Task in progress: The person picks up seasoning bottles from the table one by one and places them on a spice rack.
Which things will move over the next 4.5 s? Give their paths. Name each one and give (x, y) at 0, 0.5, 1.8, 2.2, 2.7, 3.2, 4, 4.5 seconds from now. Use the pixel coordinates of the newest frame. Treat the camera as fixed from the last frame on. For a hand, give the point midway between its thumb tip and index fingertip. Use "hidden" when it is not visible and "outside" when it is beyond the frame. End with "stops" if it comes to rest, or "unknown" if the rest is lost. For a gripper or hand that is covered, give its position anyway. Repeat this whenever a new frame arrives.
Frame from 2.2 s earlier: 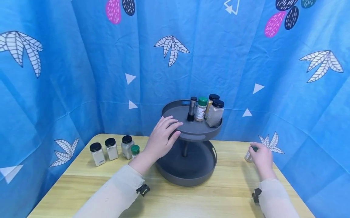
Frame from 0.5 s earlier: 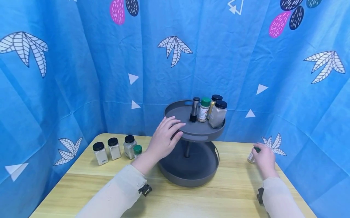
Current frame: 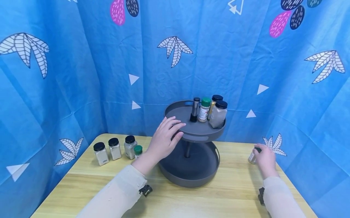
green-capped spice bottle with brown powder: (253, 156) (253, 156) (253, 158) (254, 158) (254, 155) (254, 151) (253, 144) (250, 138)
right hand: (253, 147) (253, 149) (253, 148) (254, 146) (256, 143) (257, 138) (256, 130) (254, 124)

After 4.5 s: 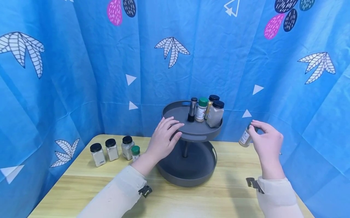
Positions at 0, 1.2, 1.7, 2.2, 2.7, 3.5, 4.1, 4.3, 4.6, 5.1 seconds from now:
green-capped spice bottle with brown powder: (246, 137) (237, 121) (230, 116) (220, 114) (212, 116) (204, 120) stops
right hand: (250, 123) (242, 106) (235, 101) (224, 99) (213, 101) (204, 105) stops

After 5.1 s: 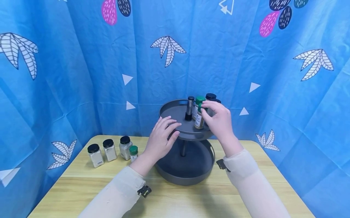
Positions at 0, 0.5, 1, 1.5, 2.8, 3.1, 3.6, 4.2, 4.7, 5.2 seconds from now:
right hand: (199, 106) (203, 111) (205, 117) (207, 126) (203, 154) (202, 159) (201, 165) (199, 170) (199, 174) (199, 176)

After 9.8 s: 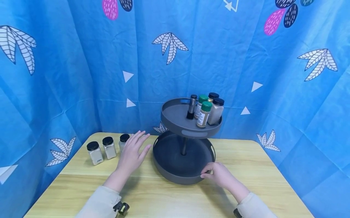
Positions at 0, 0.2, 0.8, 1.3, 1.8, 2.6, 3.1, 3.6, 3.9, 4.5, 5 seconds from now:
small green-capped spice bottle: (134, 153) (134, 153) (134, 153) (134, 153) (137, 157) (139, 156) (140, 157) (143, 156) (146, 155) (151, 154) (161, 155)
left hand: (147, 140) (145, 143) (140, 146) (137, 147) (136, 148) (137, 148) (139, 148) (142, 146) (145, 145) (152, 143) (162, 142)

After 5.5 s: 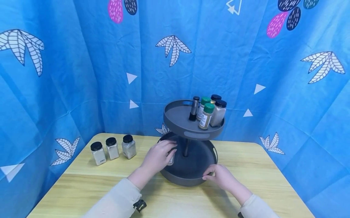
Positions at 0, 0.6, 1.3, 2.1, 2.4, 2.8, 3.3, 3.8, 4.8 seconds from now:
small green-capped spice bottle: (171, 158) (178, 162) (186, 166) (194, 172) (198, 173) stops
left hand: (175, 148) (183, 153) (191, 155) (201, 163) (203, 164) (204, 167) (204, 169) (202, 170) (200, 169)

